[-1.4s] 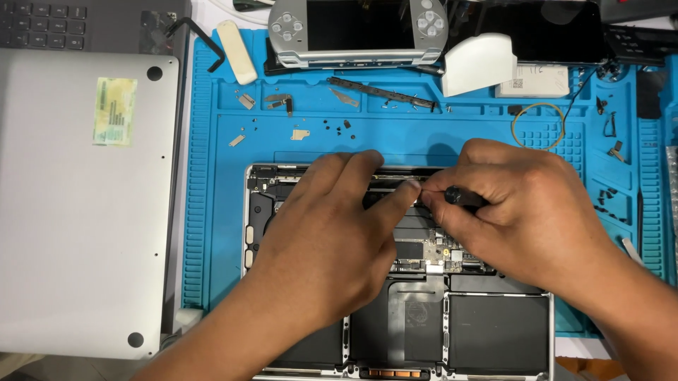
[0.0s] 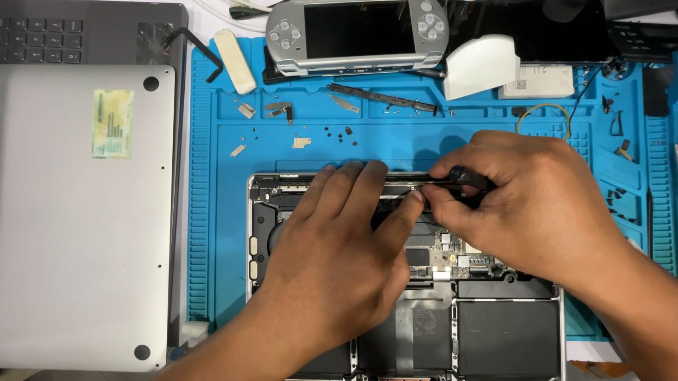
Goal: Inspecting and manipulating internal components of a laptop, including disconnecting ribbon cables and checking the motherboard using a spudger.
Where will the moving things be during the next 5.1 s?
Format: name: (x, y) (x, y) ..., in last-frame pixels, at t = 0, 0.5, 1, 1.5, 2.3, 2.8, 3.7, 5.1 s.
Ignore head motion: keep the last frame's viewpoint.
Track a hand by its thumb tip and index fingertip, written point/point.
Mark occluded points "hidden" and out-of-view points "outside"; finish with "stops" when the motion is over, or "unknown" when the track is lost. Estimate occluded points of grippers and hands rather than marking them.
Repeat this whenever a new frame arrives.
black precision screwdriver: (458, 180) outside (575, 81) (468, 87) (300, 91) (534, 160) (521, 155) (568, 162)
left hand: (400, 253)/(415, 195) (396, 250)/(417, 196) (400, 252)/(415, 195) (402, 250)/(415, 196) (400, 247)/(410, 194) (408, 246)/(410, 200) (411, 243)/(412, 198) (415, 251)/(413, 198)
right hand: (430, 189)/(435, 176) (574, 142)/(562, 103) unknown

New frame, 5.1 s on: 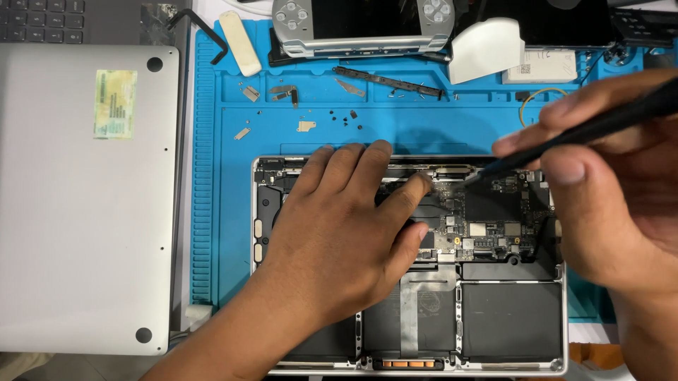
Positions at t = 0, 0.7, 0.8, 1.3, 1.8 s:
black precision screwdriver: (577, 134) (516, 130) (515, 130) (492, 145) (494, 152)
right hand: (554, 146)/(560, 114) (503, 154)/(570, 88) (501, 154)/(564, 89) (495, 170)/(538, 121) (478, 172)/(560, 141)

